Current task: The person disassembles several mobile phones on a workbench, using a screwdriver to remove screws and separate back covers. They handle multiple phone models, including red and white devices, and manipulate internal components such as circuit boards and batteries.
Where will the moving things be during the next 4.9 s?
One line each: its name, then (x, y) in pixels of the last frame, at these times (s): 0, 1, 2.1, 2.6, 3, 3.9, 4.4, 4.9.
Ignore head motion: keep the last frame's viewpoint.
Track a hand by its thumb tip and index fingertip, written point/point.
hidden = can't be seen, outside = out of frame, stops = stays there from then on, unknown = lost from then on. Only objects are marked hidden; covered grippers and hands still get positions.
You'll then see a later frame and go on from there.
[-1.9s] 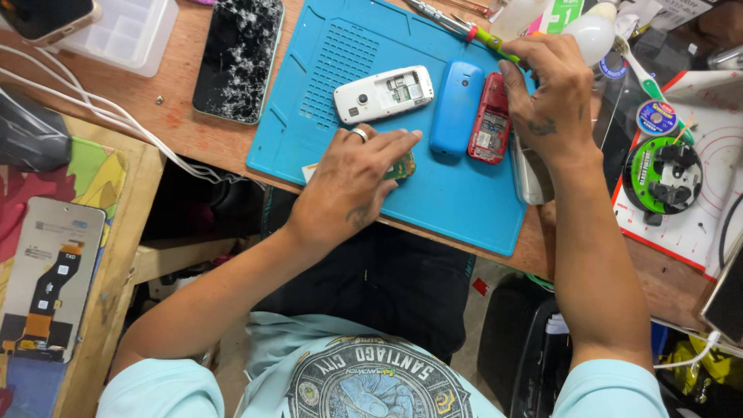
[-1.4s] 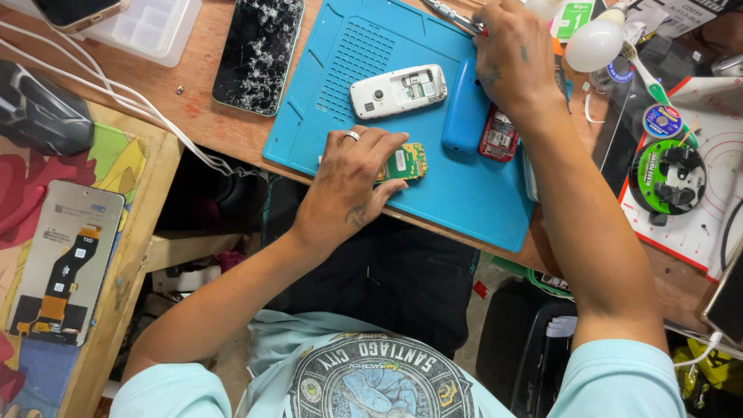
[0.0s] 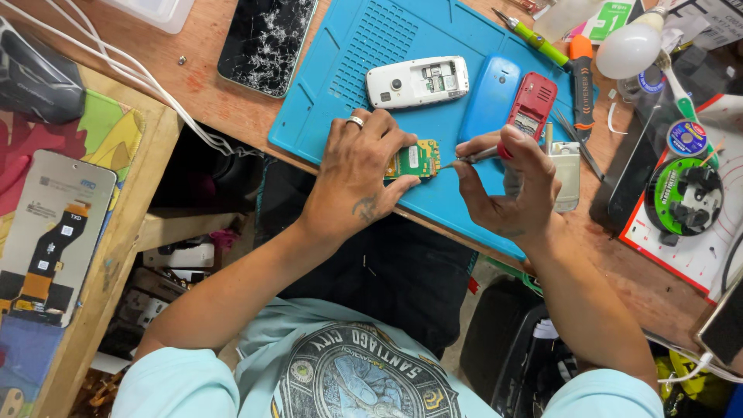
silver precision screwdriver with red cap: (478, 156) (478, 159) (472, 168) (473, 162) (476, 156) (508, 149) (506, 146) (492, 142)
green phone circuit board with attached screen and speaker: (402, 160) (402, 161) (402, 162) (401, 160) (401, 159) (405, 160) (384, 160) (402, 162)
left hand: (416, 184)/(410, 143) (418, 185)/(411, 144) (417, 183)/(411, 143) (417, 183)/(411, 142) (416, 185)/(411, 142) (423, 164)/(417, 160) (286, 103)/(294, 97) (424, 191)/(425, 145)
right hand: (456, 160)/(509, 124) (452, 168)/(498, 135) (463, 174)/(486, 149) (466, 175)/(496, 141) (462, 169)/(502, 129) (498, 158)/(562, 123) (496, 156)/(556, 121) (482, 150)/(531, 120)

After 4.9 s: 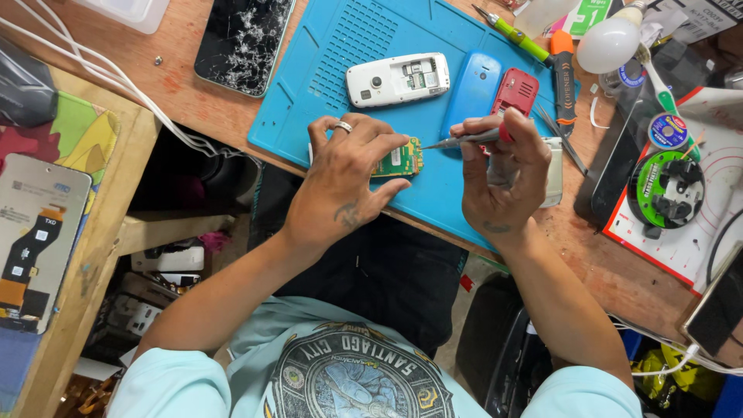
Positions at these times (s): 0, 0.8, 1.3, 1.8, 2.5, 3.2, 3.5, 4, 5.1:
silver precision screwdriver with red cap: (471, 138) (462, 136) (462, 137) (442, 142) (446, 143) (463, 138) (483, 133) (498, 134) (472, 120)
green phone circuit board with attached screen and speaker: (385, 160) (387, 160) (387, 160) (388, 159) (388, 157) (388, 158) (389, 156) (368, 159) (367, 158)
left hand: (407, 189)/(406, 143) (406, 180)/(407, 142) (407, 179)/(407, 142) (407, 179)/(407, 142) (408, 178)/(407, 141) (406, 180)/(407, 141) (410, 165)/(413, 139) (421, 148)/(413, 147) (270, 102)/(277, 99)
right hand: (464, 147)/(509, 116) (455, 144)/(495, 111) (454, 144)/(496, 114) (430, 154)/(456, 127) (439, 147)/(462, 121) (463, 143)/(499, 110) (485, 137)/(535, 105) (493, 138)/(552, 103) (461, 130)/(480, 92)

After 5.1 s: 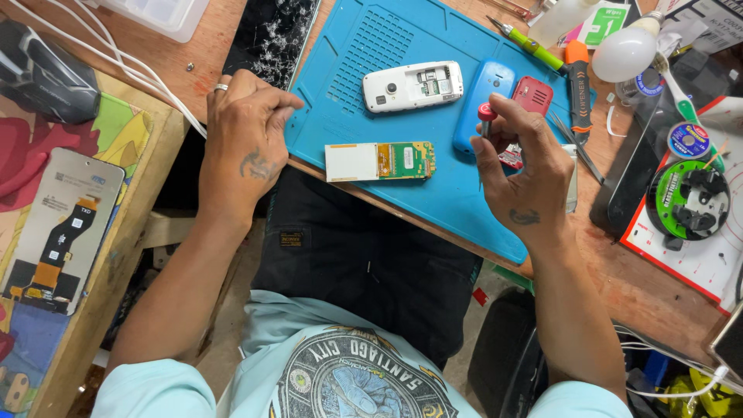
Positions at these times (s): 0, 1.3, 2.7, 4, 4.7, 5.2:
green phone circuit board with attached screen and speaker: (381, 161) (443, 139) (413, 131) (416, 148) (437, 164) (428, 162)
left hand: (291, 106)/(297, 104) (433, 162)/(440, 123) (434, 159)/(412, 89) (425, 137)/(418, 84) (434, 167)/(450, 124) (401, 179)/(433, 139)
right hand: (475, 136)/(493, 98) (448, 172)/(471, 110) (474, 156)/(479, 127) (477, 153)/(477, 126) (475, 155)/(480, 131) (473, 148)/(475, 126)

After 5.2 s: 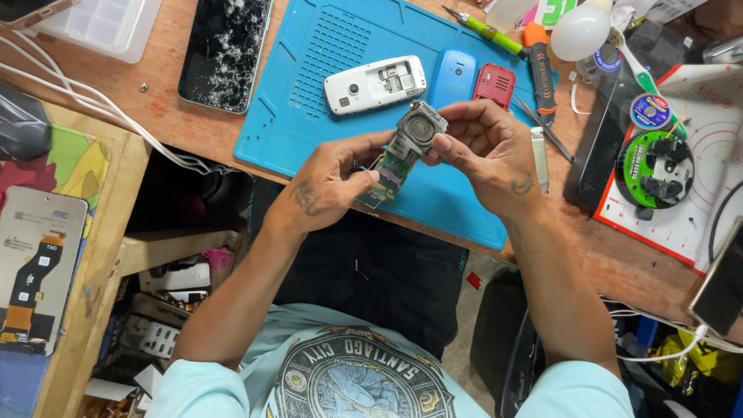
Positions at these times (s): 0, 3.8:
green phone circuit board with attached screen and speaker: (398, 158) (371, 142)
left hand: (373, 177)/(401, 134) (369, 167)/(353, 125)

